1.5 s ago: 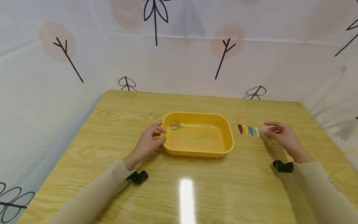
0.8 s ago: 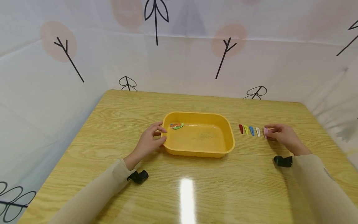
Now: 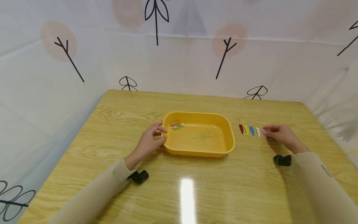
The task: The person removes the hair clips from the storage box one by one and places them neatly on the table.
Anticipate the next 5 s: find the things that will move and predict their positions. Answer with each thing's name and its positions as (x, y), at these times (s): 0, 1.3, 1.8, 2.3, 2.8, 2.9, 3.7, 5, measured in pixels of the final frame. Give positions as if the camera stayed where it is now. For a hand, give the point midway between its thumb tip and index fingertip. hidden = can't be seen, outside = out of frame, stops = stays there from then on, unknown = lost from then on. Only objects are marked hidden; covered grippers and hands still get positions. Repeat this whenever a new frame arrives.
right hand: (269, 130) (267, 117) (254, 113) (237, 109) (221, 109) (218, 110) (198, 115) (181, 130)

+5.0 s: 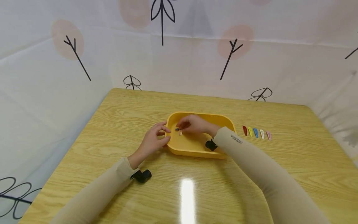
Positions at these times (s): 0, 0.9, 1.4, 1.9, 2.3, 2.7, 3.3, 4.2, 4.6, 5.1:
orange hair clip: hidden (181, 131) (181, 131) (180, 132) (177, 133) (176, 134) (178, 133) (182, 126) (185, 120) (192, 113)
right hand: (185, 130) (185, 133) (185, 132) (186, 133) (184, 134) (181, 135) (184, 135) (186, 128) (189, 121) (197, 115)

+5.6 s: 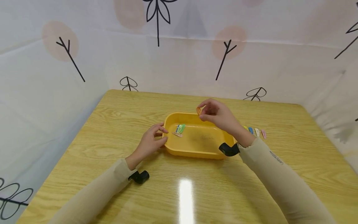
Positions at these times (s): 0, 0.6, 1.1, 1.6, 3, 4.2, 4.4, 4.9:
orange hair clip: (199, 111) (216, 111) (228, 114) (240, 117) (266, 125) (269, 134) stops
right hand: (204, 113) (221, 112) (234, 114) (245, 117) (271, 126) (275, 133) stops

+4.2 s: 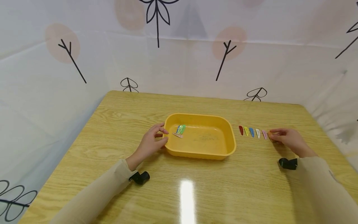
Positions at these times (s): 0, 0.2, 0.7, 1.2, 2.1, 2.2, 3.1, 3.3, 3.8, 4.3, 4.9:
right hand: (275, 133) (275, 133) (275, 133) (277, 132) (272, 117) (270, 116) (246, 110) (239, 110) (223, 112) (209, 116) (196, 126)

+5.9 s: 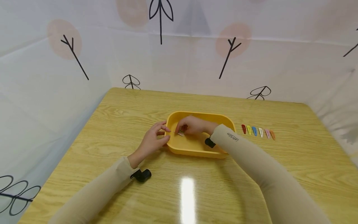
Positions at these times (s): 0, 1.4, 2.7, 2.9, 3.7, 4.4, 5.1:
beige hair clip: (181, 134) (177, 136) (188, 114) (191, 112) (213, 112) (231, 114) (251, 117)
right hand: (185, 133) (185, 136) (191, 116) (195, 113) (217, 113) (235, 115) (255, 119)

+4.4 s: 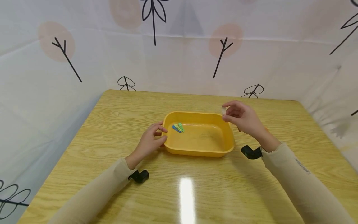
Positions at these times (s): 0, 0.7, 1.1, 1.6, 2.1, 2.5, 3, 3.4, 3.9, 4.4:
beige hair clip: (224, 111) (244, 114) (253, 118) (263, 122) (271, 126) (274, 130) (272, 132) stops
right hand: (228, 113) (248, 116) (257, 119) (268, 123) (275, 125) (280, 128) (279, 131) (278, 131) (278, 131) (280, 126)

